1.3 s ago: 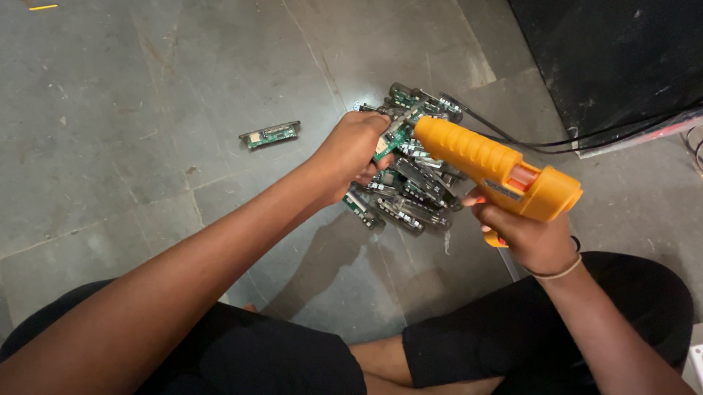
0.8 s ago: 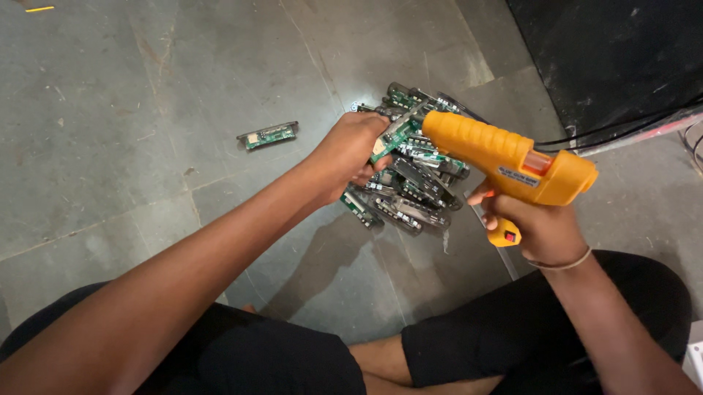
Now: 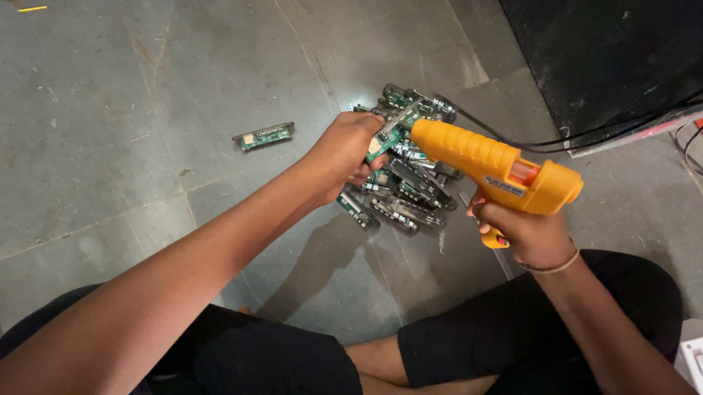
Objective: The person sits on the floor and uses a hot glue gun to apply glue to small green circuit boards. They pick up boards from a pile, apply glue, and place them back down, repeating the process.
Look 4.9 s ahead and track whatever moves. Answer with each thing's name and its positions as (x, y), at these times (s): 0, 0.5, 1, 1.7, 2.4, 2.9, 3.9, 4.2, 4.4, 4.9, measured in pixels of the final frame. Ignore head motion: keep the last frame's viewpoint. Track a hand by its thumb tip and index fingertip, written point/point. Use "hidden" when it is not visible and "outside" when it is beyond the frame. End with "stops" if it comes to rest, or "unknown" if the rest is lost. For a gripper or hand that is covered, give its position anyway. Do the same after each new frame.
yellow hot glue gun: (499, 168) (503, 168) (508, 163) (510, 161) (504, 164) (509, 160) (525, 156) (522, 158) (518, 158) (514, 159)
left hand: (380, 123)/(386, 140) (380, 122)/(386, 140) (381, 120)/(385, 139) (381, 123)/(386, 142) (378, 124)/(384, 139) (379, 123)/(385, 140) (390, 107)/(381, 146) (394, 110)/(385, 148) stops
right hand: (481, 210)/(480, 200) (487, 208)/(482, 196) (488, 204)/(486, 189) (489, 202)/(488, 186) (484, 205)/(482, 188) (488, 201)/(487, 185) (503, 199)/(495, 167) (499, 199)/(494, 171) (496, 198)/(493, 170) (495, 202)/(493, 177)

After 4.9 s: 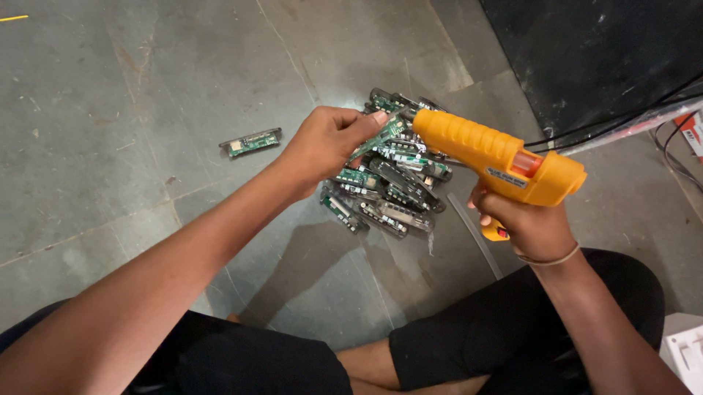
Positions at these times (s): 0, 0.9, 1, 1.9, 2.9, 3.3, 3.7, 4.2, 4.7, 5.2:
left hand: (386, 115)/(374, 151) (379, 107)/(371, 142) (378, 110)/(371, 140) (371, 107)/(366, 148) (369, 104)/(371, 150) (369, 104)/(371, 149) (372, 108)/(372, 152) (369, 105)/(371, 150) (370, 105)/(370, 150) (364, 104)/(372, 148)
right hand: (484, 202)/(482, 178) (486, 204)/(480, 183) (485, 204)/(481, 176) (490, 205)/(482, 173) (481, 206)/(477, 190) (483, 205)/(480, 187) (486, 203)/(482, 190) (479, 207)/(479, 196) (478, 208)/(477, 197) (482, 203)/(474, 172)

